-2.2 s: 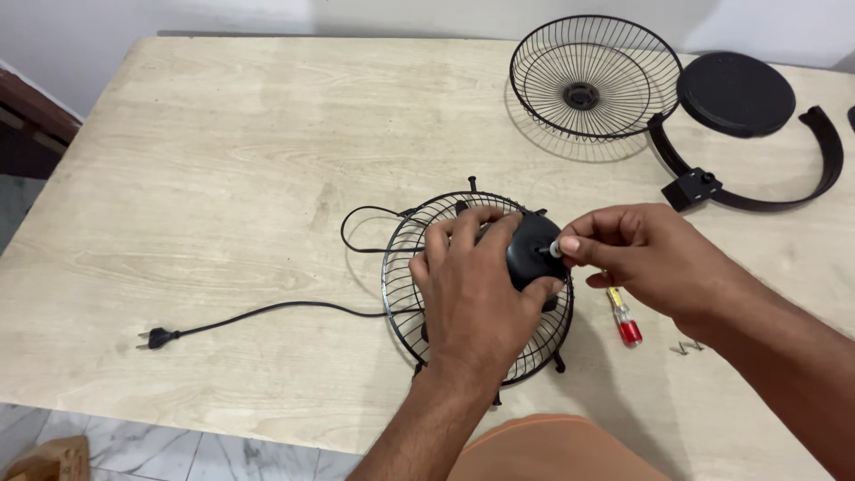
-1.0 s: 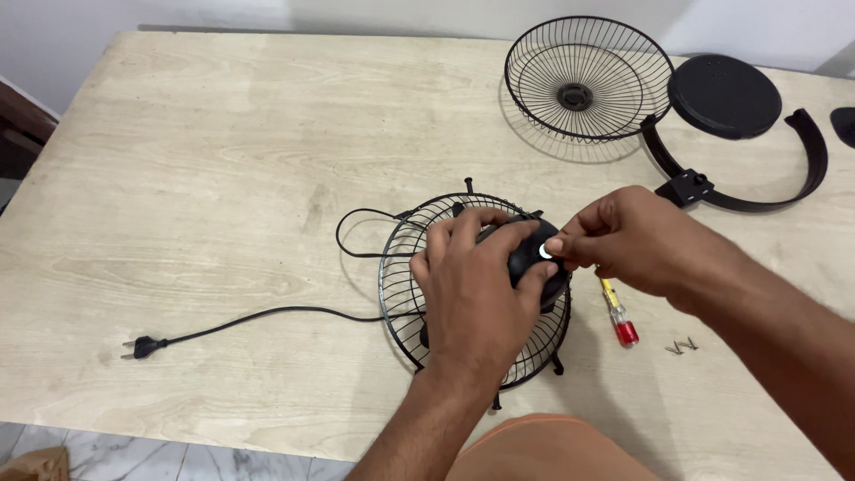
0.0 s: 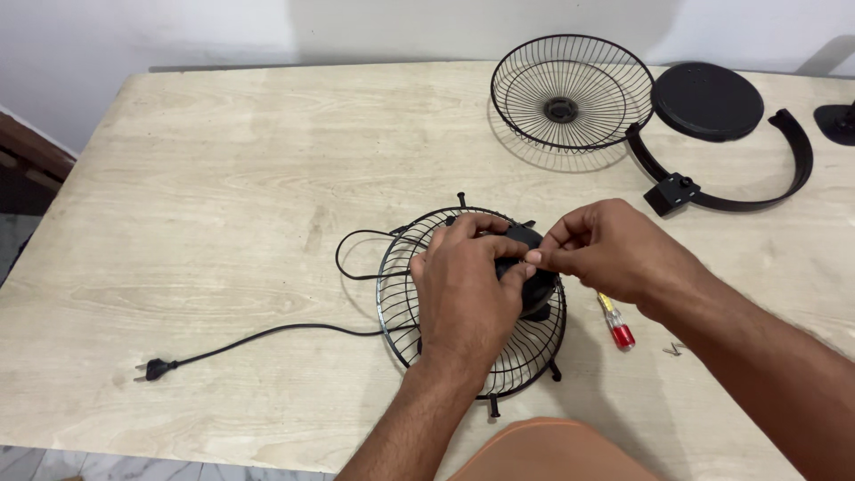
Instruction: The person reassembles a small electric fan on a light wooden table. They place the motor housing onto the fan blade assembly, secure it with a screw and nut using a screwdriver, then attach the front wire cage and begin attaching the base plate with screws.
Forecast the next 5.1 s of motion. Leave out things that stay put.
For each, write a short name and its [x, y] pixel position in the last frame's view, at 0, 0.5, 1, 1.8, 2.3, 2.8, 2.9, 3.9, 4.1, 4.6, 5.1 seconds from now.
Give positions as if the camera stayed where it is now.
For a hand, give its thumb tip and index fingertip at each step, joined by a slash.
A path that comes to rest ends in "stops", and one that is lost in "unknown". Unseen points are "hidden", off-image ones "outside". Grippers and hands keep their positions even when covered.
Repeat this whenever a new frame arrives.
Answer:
black fan motor with rear wire cage and cord: [482, 295] [485, 303] [489, 303] [493, 309] [495, 310] [493, 308] [493, 307] [489, 308] [487, 306] [488, 307] [493, 310]
red and yellow screwdriver: [613, 318] [613, 318] [611, 301] [614, 279] [600, 258] [592, 253] [590, 253] [576, 243] [583, 228] [585, 238] [587, 230]
left hand: [530, 271]/[524, 250] [525, 269]/[524, 253] [527, 272]/[526, 257] [538, 274]/[534, 259] [541, 275]/[539, 262] [539, 271]/[534, 258] [538, 272]/[534, 258] [535, 271]/[533, 255] [534, 271]/[533, 257] [536, 272]/[531, 255] [535, 277]/[524, 246]
right hand: [528, 261]/[549, 272] [603, 255]/[599, 264] [607, 312]/[619, 301] [608, 283]/[602, 274] [599, 254]/[598, 245] [601, 228]/[639, 254] [603, 236]/[636, 236] [579, 223]/[625, 233] [570, 238]/[571, 194] [548, 249]/[579, 231] [565, 242]/[559, 206]

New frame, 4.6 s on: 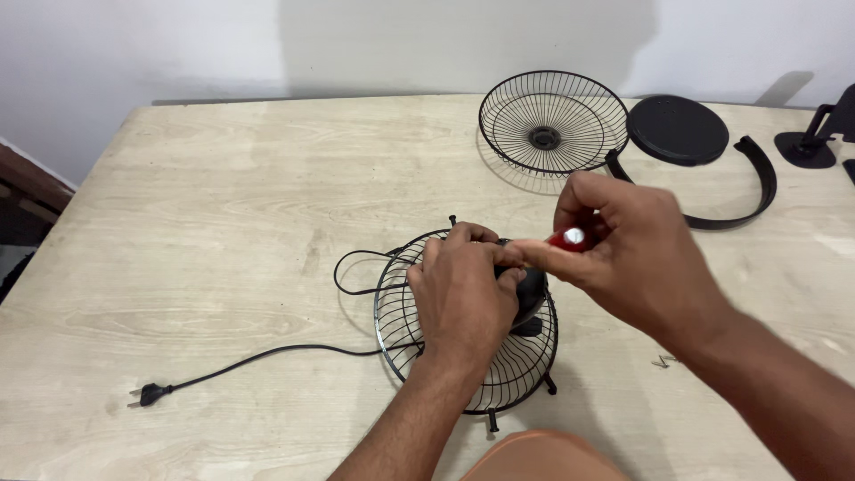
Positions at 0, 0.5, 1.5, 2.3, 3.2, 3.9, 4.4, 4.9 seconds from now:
red and yellow screwdriver: [561, 243] [558, 234] [558, 241] [571, 264] [550, 235] [567, 242] [573, 242] [572, 235]
left hand: [520, 279]/[516, 264] [519, 284]/[509, 256] [529, 285]/[519, 269] [527, 281]/[517, 272] [522, 272]/[517, 266] [535, 306]/[510, 249] [531, 296]/[517, 265] [539, 335]/[505, 242]
right hand: [530, 256]/[558, 241] [545, 249]/[539, 217] [535, 225]/[578, 248] [543, 263]/[580, 252] [560, 243]/[547, 206] [575, 242]/[584, 228] [553, 248]/[570, 241] [583, 239]/[576, 221]

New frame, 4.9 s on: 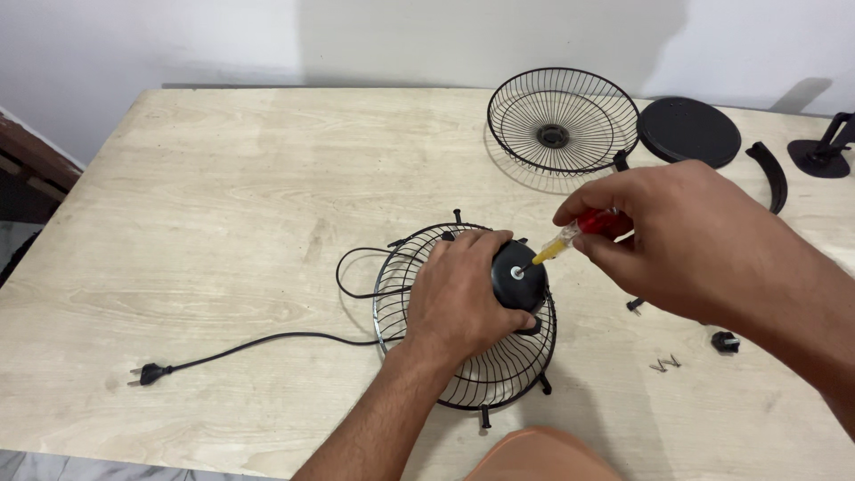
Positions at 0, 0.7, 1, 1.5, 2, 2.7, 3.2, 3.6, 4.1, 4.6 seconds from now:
red and yellow screwdriver: [569, 237] [565, 261] [551, 253] [559, 233] [563, 228] [561, 243] [565, 242] [563, 236] [577, 247] [569, 254]
left hand: [533, 335]/[503, 241] [537, 306]/[519, 259] [544, 294]/[524, 277] [540, 325]/[520, 254] [538, 277]/[524, 261] [541, 324]/[507, 234] stops
right hand: [579, 241]/[574, 223] [576, 215]/[646, 285] [564, 264]/[554, 230] [558, 234]/[586, 223] [551, 204]/[626, 251] [566, 224]/[597, 236] [577, 251]/[583, 219] [555, 242]/[599, 237] [566, 249]/[590, 240] [576, 249]/[612, 262]

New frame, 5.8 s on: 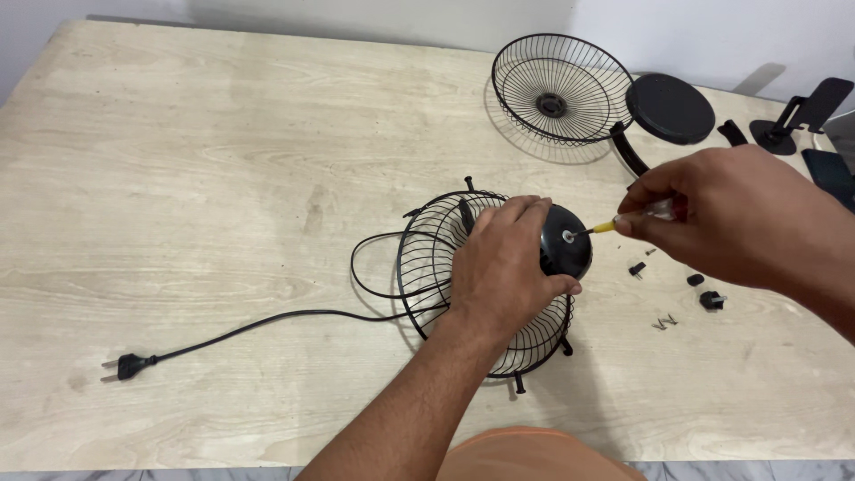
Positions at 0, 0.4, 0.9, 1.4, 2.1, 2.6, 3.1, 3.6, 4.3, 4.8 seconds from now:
black fan motor with rear wire cage and cord: [500, 277] [501, 280] [501, 280] [502, 281] [504, 293] [485, 291] [485, 290] [504, 291] [545, 300] [540, 297]
red and yellow screwdriver: [632, 219] [627, 227] [620, 225] [624, 238] [633, 382] [641, 319] [726, 284] [683, 285] [628, 260] [619, 256]
silver screw with washer: [568, 237] [567, 236] [566, 238] [564, 234] [534, 245] [497, 240] [488, 244] [503, 253] [525, 260] [542, 265]
small black knob: [695, 279] [695, 279] [695, 279] [695, 279] [695, 279] [695, 279] [695, 279] [664, 276] [611, 270] [602, 270]
left hand: [580, 298]/[543, 205] [581, 300]/[541, 208] [580, 302]/[542, 208] [579, 298]/[538, 205] [610, 321]/[593, 351] [560, 341]/[558, 347] [529, 350]/[519, 355] [557, 353]/[549, 355] [571, 268]/[488, 286] [561, 273]/[489, 281]
right hand: [629, 230]/[647, 218] [617, 227]/[646, 216] [618, 209]/[646, 241] [637, 222]/[646, 250] [608, 364]/[608, 379] [644, 319]/[631, 307] [703, 298]/[696, 299] [667, 310]/[667, 306] [600, 270]/[584, 261] [586, 273]/[576, 260]

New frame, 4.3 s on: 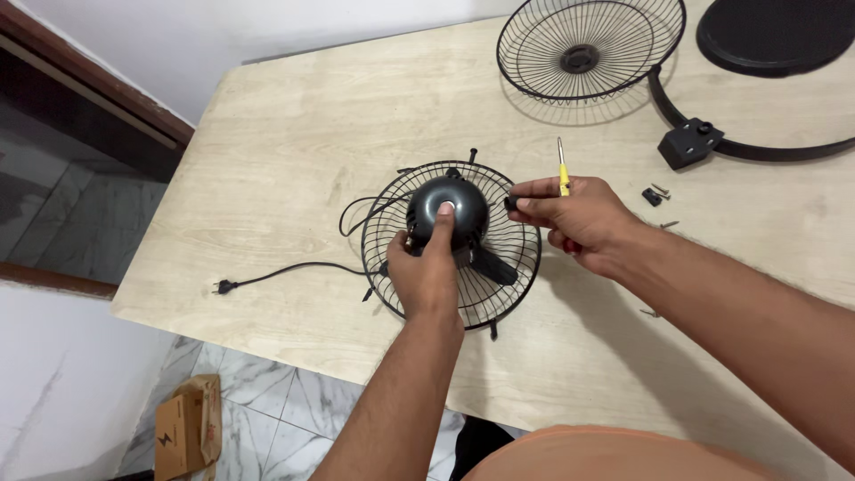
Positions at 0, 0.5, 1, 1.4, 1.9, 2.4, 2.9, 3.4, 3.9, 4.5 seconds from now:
red and yellow screwdriver: [565, 190] [535, 185] [528, 183] [515, 178] [507, 191] [482, 191] [500, 189] [474, 181] [474, 175] [451, 184]
silver screw with washer: [441, 203] [450, 206] [455, 206] [450, 207] [455, 204] [445, 207] [451, 206] [443, 210] [431, 211] [423, 207]
small black knob: [510, 203] [496, 203] [500, 205] [492, 206] [497, 203] [489, 202] [493, 204] [483, 202] [470, 194] [461, 191]
left hand: [446, 205]/[410, 230] [444, 211]/[415, 226] [449, 212]/[418, 226] [447, 214]/[419, 225] [451, 212]/[415, 227] [444, 214]/[415, 225] [448, 218]/[419, 227] [443, 221]/[412, 234] [430, 224]/[405, 237] [425, 219]/[394, 226]
right hand: [523, 205]/[513, 197] [505, 209]/[501, 197] [507, 208]/[504, 199] [501, 207]/[498, 198] [508, 196]/[507, 208] [489, 184]/[500, 227] [499, 213]/[497, 200] [480, 188]/[492, 211] [485, 193]/[478, 185] [473, 188]/[477, 188]

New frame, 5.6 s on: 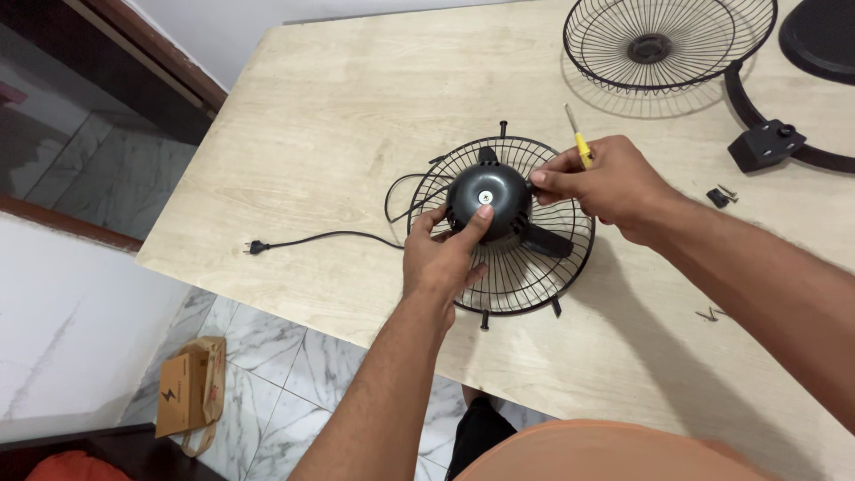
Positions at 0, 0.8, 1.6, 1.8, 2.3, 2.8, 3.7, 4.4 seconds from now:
black fan motor with rear wire cage and cord: [497, 219] [494, 215] [499, 215] [494, 218] [476, 206] [417, 131] [462, 175] [470, 182]
red and yellow screwdriver: [586, 158] outside outside outside hidden hidden hidden hidden
silver screw with washer: [485, 196] [474, 191] [475, 196] [476, 199] [429, 167] hidden hidden hidden
small black knob: [532, 184] [524, 179] [525, 184] [525, 186] [480, 154] [477, 183] [470, 238] [472, 247]
left hand: [489, 212]/[450, 210] [486, 285]/[506, 307] [510, 291]/[505, 290] [467, 270]/[452, 273] [381, 193]/[394, 194] [395, 231]/[415, 217] [391, 154]/[397, 160] [387, 165]/[406, 168]
right hand: [536, 178]/[540, 186] [829, 229]/[845, 202] [667, 207]/[663, 200] [587, 192]/[578, 209] [555, 164]/[556, 176] [409, 115]/[422, 111] [461, 160]/[471, 151] [629, 69]/[614, 85]

